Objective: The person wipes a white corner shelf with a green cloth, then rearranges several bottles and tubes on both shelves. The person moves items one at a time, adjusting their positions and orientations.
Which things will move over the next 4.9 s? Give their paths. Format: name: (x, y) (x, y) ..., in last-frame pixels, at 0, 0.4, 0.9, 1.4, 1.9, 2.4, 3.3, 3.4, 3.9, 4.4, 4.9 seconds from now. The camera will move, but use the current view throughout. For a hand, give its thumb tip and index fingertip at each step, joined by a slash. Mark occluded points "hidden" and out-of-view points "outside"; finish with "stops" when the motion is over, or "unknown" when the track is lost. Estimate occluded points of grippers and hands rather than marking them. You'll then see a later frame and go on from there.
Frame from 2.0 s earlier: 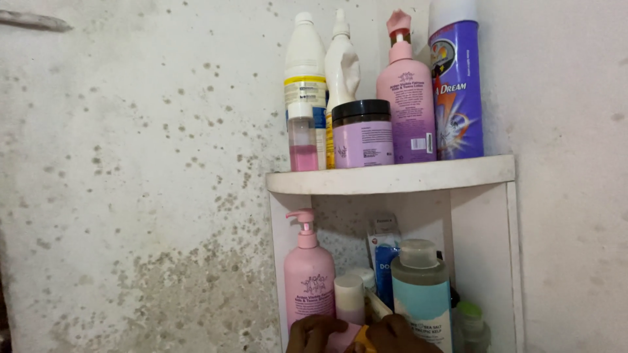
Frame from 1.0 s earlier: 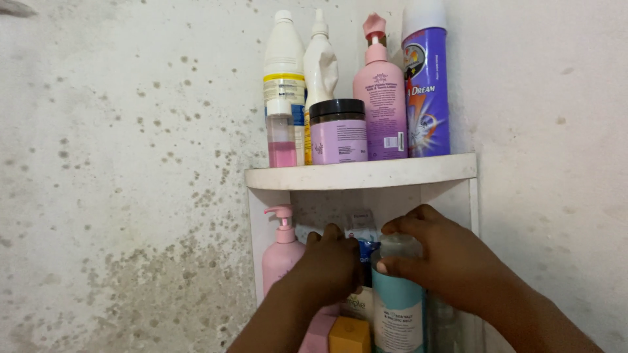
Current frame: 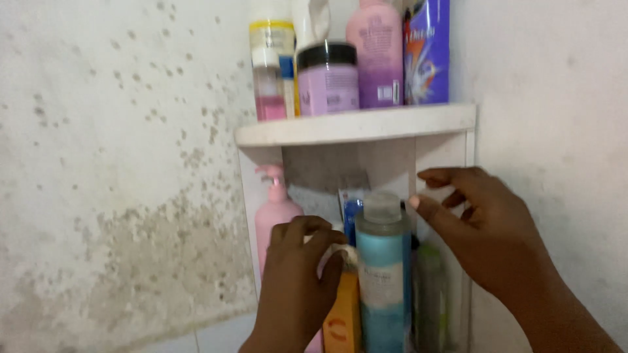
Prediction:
blue and white body wash bottle: (384, 282) (384, 249) (383, 259) (391, 264) (396, 267) (389, 262) (389, 262) (389, 262) (389, 262) (401, 262) (391, 254)
orange carton: (342, 316) (345, 269) (349, 287) (346, 287) (347, 296) (341, 294) (356, 297) (354, 295) (357, 292) hidden hidden
pink carton: (315, 343) (314, 317) (312, 287) (311, 261) (309, 274) (307, 286) (304, 302) stops
clear bottle with green cap: (430, 294) (430, 294) (430, 294) (430, 294) (430, 294) (420, 255) (415, 258) (417, 258) (421, 259) (441, 261) (431, 267)
left hand: (338, 257)/(343, 239) (355, 288)/(342, 248) (359, 294)/(343, 257) (357, 304)/(345, 262) (358, 299)/(335, 256) (327, 308)/(288, 267) (379, 313)/(348, 266) (377, 309)/(348, 263) (357, 293)/(349, 262) (413, 275)/(376, 228) (418, 243)/(357, 197)
right hand: (412, 200)/(423, 181) (372, 230)/(405, 170) (372, 224)/(390, 163) (371, 242)/(409, 159) (393, 244)/(431, 166) (430, 271)/(430, 233) (426, 282)/(420, 232) (427, 283)/(420, 230) (430, 282)/(424, 227) (444, 298)/(453, 245) (435, 289)/(445, 246)

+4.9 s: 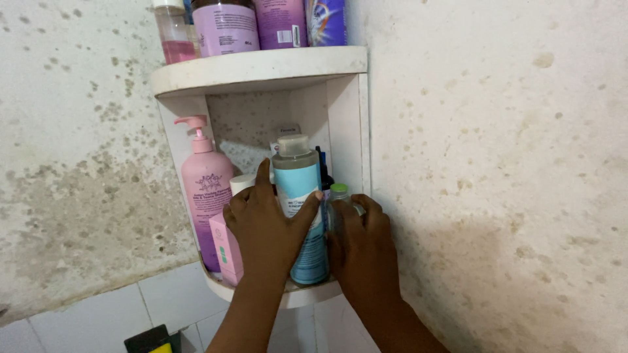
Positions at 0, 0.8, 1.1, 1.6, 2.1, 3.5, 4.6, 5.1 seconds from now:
blue and white body wash bottle: (300, 211) (297, 225) (297, 225) (297, 225) (292, 225) (295, 226) (303, 213) (307, 197)
pink carton: (225, 249) (225, 249) (225, 249) (225, 249) (225, 249) (225, 249) (222, 266) (230, 283)
clear bottle with green cap: (339, 221) (339, 238) (339, 238) (339, 238) (339, 238) (339, 238) hidden hidden
left hand: (318, 198)/(266, 162) (280, 188)/(230, 161) (227, 182)/(201, 149) (208, 182)/(166, 157) (218, 185)/(180, 164) (215, 201)/(168, 170) (248, 263)/(201, 234) (261, 268)/(257, 220)
right hand: (335, 237)/(341, 199) (351, 225)/(359, 196) (344, 156)/(338, 123) (254, 138)/(272, 119) (250, 158)/(269, 150) (256, 157)/(276, 150) (271, 136)/(283, 125) (272, 92)/(284, 96)

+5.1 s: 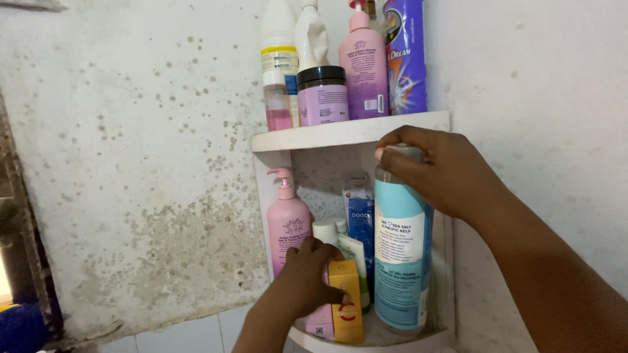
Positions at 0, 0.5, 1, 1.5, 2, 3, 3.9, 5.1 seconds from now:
blue and white body wash bottle: (401, 243) (428, 227) (450, 240) (445, 241) (444, 245) (444, 250) (442, 249) (408, 270)
orange carton: (345, 301) (381, 300) (395, 297) stops
pink carton: (319, 316) (353, 310) (367, 308) (358, 313) (354, 315) (366, 310) (360, 305) (364, 304)
left hand: (343, 304)/(338, 257) (370, 300)/(375, 254) (391, 297)/(390, 255) (370, 289)/(383, 255) (370, 285)/(349, 257) (379, 280)/(362, 260) (361, 288)/(373, 249) (361, 281)/(373, 252)
right hand: (378, 153)/(381, 154) (405, 130)/(406, 127) (414, 140)/(420, 141) (410, 145)/(416, 143) (407, 151)/(414, 147) (406, 158)/(412, 155) (406, 161)/(413, 158) (378, 166)/(382, 169)

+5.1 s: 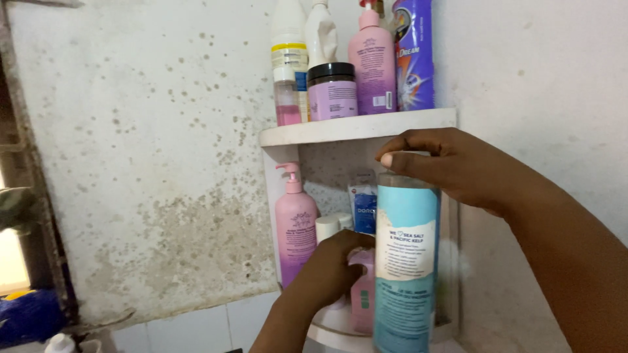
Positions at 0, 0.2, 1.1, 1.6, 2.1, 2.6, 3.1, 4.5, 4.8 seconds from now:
blue and white body wash bottle: (405, 259) (352, 252) (282, 225) (279, 227) (285, 226) (295, 230) (295, 232) (297, 226) (296, 236)
pink carton: (363, 292) (361, 290) (352, 278) (352, 278) (352, 278) (352, 278) (352, 278) (349, 281) (355, 284)
lilac bottle with white cap: (328, 230) (328, 230) (330, 248) (330, 258) (332, 255) (334, 251) (332, 250) (331, 237) (331, 237)
left hand: (361, 271)/(373, 243) (316, 241)/(326, 226) (323, 264)/(297, 229) (321, 269)/(291, 233) (322, 271)/(292, 235) (323, 274)/(288, 236) (320, 274)/(286, 241) (318, 279)/(280, 258) (328, 283)/(311, 261)
right hand: (378, 158)/(382, 162) (336, 167)/(340, 166) (323, 192)/(318, 180) (322, 236)/(317, 205) (326, 232)/(316, 206) (337, 227)/(320, 205) (328, 236)/(324, 213) (345, 275)/(347, 252) (355, 276)/(352, 253)

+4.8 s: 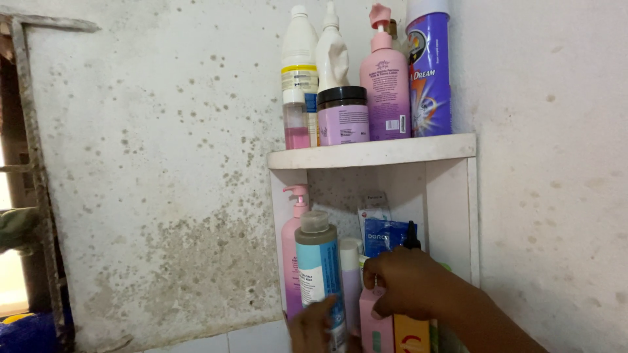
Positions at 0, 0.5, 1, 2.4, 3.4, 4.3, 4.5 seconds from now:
blue and white body wash bottle: (319, 282) (323, 280) (338, 281) stops
orange carton: (412, 332) (412, 332) (412, 332) (412, 332) (412, 332) (414, 333) (439, 324)
Simple facial wash tube: hidden (380, 276) (385, 260) (365, 282) outside (347, 339) (348, 340)
clear bottle with green cap: hidden hidden hidden (458, 323) (404, 278) (359, 272) (359, 272)
left hand: (347, 320)/(327, 293) (349, 325)/(338, 302) (349, 331)/(339, 319) (374, 286)/(364, 272) outside/(401, 332) (367, 334)/(358, 317) (369, 337)/(362, 320)
right hand: (381, 321)/(376, 291) (377, 268)/(386, 259) (386, 230)/(394, 227) (449, 281)/(440, 266) (374, 284)/(403, 285) (419, 322)/(402, 290) (439, 306)/(428, 284)

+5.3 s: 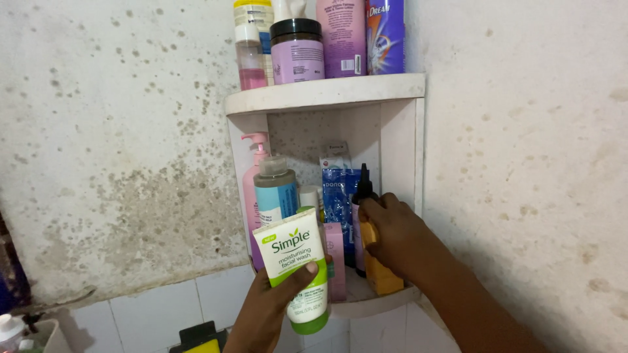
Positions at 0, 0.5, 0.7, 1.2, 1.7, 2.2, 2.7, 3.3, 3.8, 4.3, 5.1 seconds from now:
orange carton: (379, 260) (380, 262) (388, 270) stops
pink carton: (335, 261) (335, 261) (335, 261) (347, 262) (363, 265) (354, 268) stops
Simple facial wash tube: (295, 269) (296, 267) (296, 268) (303, 265) (300, 260) (306, 257) (250, 261) (240, 266) (286, 253) (342, 174) (328, 188)
clear bottle with green cap: (306, 210) hidden hidden hidden hidden (325, 201) (314, 251) (302, 264) (306, 267) stops
left hand: (313, 266)/(313, 254) (311, 262)/(311, 252) (311, 267)/(312, 252) (319, 262)/(320, 250) (319, 259)/(321, 244) (322, 257)/(324, 246) (269, 258)/(275, 240) (257, 262)/(265, 248) (303, 252)/(303, 239) (295, 243)/(275, 213) (311, 251)/(301, 213)
right hand: (370, 252)/(358, 209) (367, 227)/(368, 218) (332, 228)/(328, 206) (345, 244)/(327, 217) (370, 247)/(348, 233) (326, 210)/(314, 205) (306, 223)/(303, 209) (298, 236)/(289, 223) (298, 192)/(291, 188) (348, 150)/(351, 149) (331, 165)/(332, 157)

